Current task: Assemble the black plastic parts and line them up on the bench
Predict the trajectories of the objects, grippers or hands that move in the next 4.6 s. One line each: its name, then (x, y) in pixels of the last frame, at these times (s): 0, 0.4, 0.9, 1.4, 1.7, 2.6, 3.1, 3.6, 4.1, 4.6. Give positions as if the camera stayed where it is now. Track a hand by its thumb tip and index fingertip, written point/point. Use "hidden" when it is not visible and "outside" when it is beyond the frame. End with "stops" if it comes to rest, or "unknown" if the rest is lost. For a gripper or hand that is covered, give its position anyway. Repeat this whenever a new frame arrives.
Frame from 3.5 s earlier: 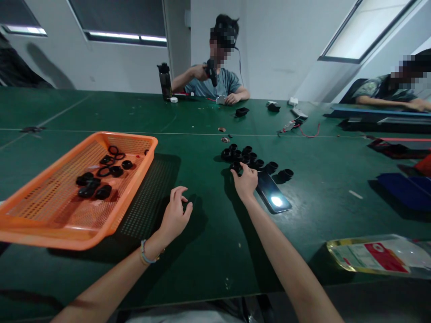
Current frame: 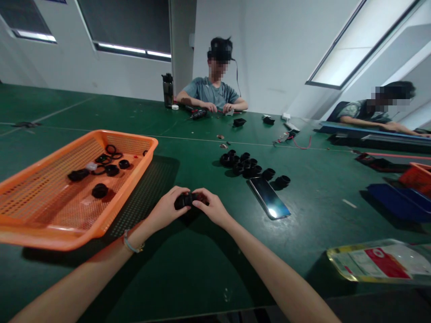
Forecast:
right hand: (192, 203)/(190, 196) (194, 203)/(193, 194) (197, 205)/(195, 195) (199, 205)/(196, 195) stops

